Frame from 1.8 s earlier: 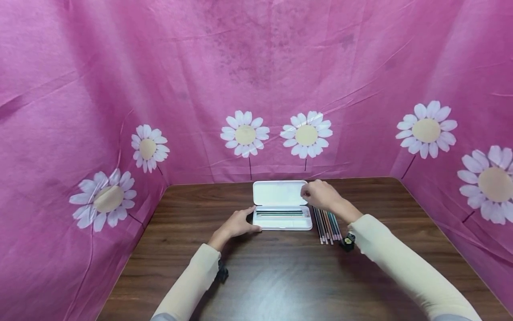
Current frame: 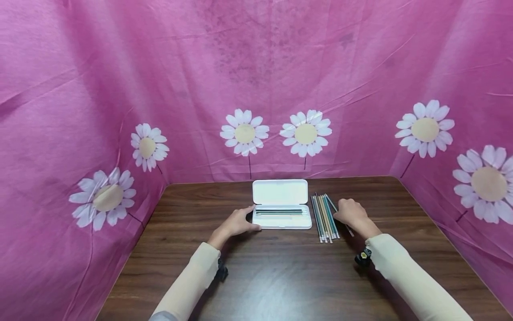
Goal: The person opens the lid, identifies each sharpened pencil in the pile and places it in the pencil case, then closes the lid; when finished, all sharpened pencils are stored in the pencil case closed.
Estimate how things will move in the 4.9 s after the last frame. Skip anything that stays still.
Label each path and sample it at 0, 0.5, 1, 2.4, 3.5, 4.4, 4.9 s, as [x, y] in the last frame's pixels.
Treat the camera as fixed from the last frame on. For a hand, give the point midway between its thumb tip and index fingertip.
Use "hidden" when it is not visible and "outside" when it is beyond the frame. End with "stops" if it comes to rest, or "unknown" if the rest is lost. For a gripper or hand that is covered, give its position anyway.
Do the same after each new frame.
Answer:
light blue pencil: [340, 215] [336, 209] [319, 201] [277, 207] stops
right hand: [348, 218] [344, 212] [329, 205] [291, 207] [294, 208] [336, 207] [342, 218]

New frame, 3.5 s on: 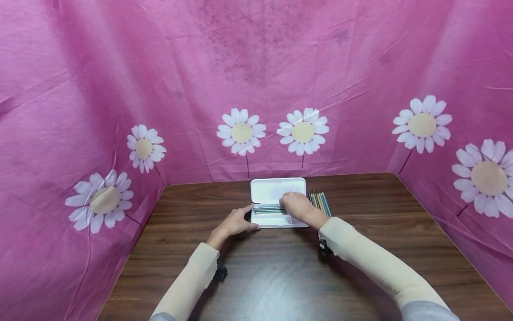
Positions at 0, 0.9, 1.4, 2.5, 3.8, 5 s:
teal blue pencil: [330, 216] [330, 216] [330, 213] [326, 206] [276, 206] [277, 206]
right hand: [292, 207] [334, 205] [341, 215] [336, 211] [293, 205] [294, 204]

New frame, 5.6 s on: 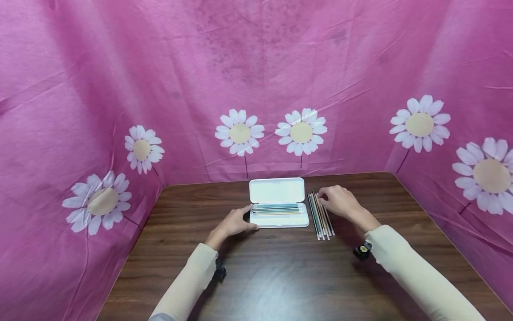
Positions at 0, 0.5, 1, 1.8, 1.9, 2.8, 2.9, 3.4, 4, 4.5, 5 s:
teal blue pencil: [328, 217] [328, 217] [330, 214] [330, 212] [330, 212] [304, 200] [302, 201] [284, 204] [276, 207] stops
right hand: [326, 200] [335, 215] [337, 217] [335, 214] [335, 213] [314, 204] [310, 203] [295, 205] [290, 209] [287, 209] [292, 206]

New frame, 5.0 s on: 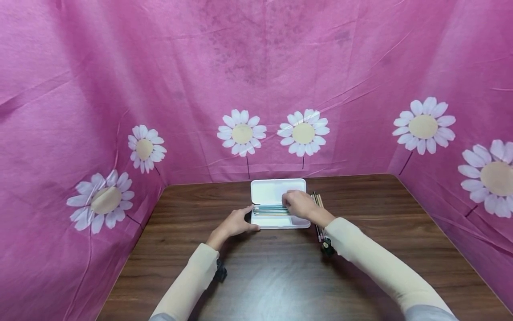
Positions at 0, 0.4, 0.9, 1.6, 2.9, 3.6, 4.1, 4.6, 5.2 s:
yellow pencil: [327, 220] [327, 220] [327, 220] [330, 209] [329, 203] [309, 194] [292, 198] [280, 206] [278, 207]
right hand: [293, 207] [308, 200] [331, 206] [335, 211] [334, 206] [317, 199] [300, 200] [293, 206] [290, 207]

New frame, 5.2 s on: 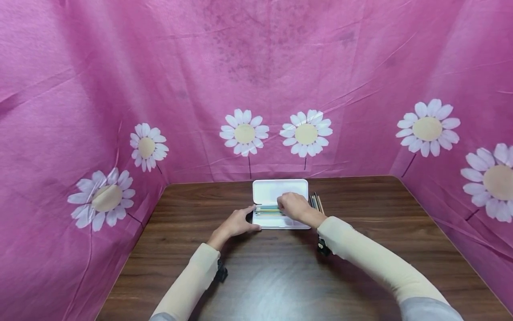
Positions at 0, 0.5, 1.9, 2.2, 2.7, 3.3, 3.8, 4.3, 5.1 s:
yellow pencil: [325, 225] [325, 225] [325, 225] [327, 220] [332, 219] [335, 217] [317, 207] [294, 207] [278, 211]
right hand: [290, 210] [291, 209] [333, 217] [336, 220] [339, 220] [340, 218] [325, 210] [305, 209] [290, 212]

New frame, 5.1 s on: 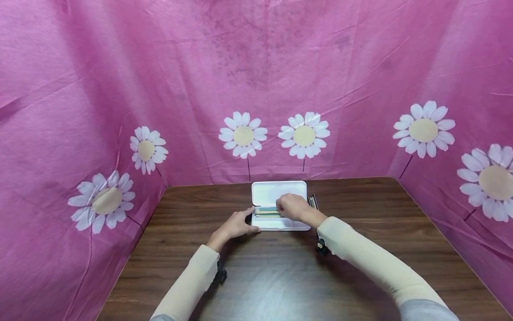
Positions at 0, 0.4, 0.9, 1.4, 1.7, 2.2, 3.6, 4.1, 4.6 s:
dark gray pencil: [320, 222] [320, 222] [320, 222] [320, 222] [320, 222] [320, 222] [326, 213] [319, 207] [295, 205]
right hand: [288, 213] [285, 215] [287, 215] [300, 206] [315, 206] [328, 217] [336, 219] [329, 214] [310, 211]

